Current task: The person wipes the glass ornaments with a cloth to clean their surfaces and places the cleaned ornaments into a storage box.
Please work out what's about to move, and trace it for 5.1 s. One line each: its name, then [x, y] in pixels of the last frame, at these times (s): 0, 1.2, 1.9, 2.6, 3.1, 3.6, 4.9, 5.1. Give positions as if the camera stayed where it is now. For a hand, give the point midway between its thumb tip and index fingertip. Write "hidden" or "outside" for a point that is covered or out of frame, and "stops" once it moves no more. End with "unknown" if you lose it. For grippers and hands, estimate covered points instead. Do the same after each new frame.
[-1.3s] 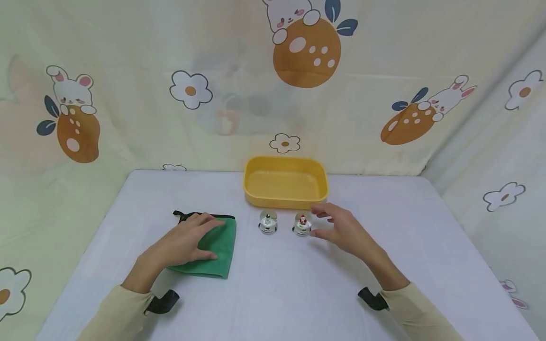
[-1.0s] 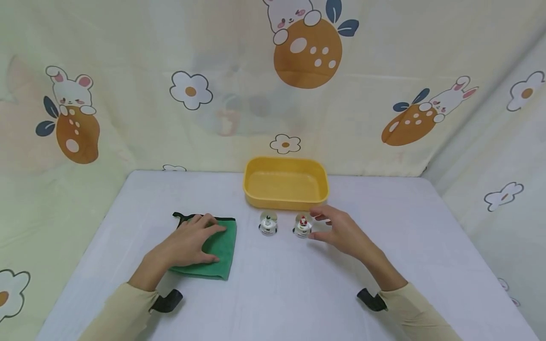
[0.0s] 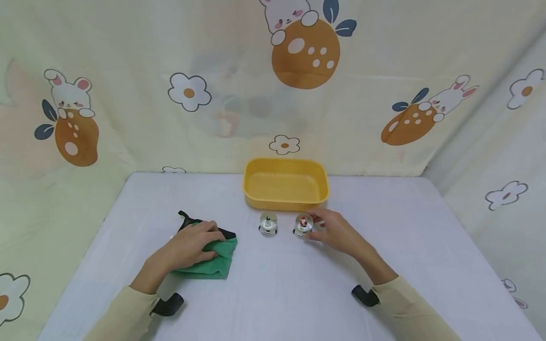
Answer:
green cloth with black trim: [207, 252] [202, 239] [224, 226] [249, 217] [261, 210] [267, 214] [260, 209] [261, 209]
snow globe with red figure and white base: [304, 225] [306, 225] [303, 217] [292, 211] [289, 206] [289, 204] [276, 195] [277, 196]
left hand: [232, 246] [221, 223] [237, 209] [259, 199] [267, 190] [277, 196] [266, 188] [266, 189]
right hand: [312, 224] [312, 223] [307, 218] [295, 210] [285, 201] [287, 201] [292, 200] [293, 200]

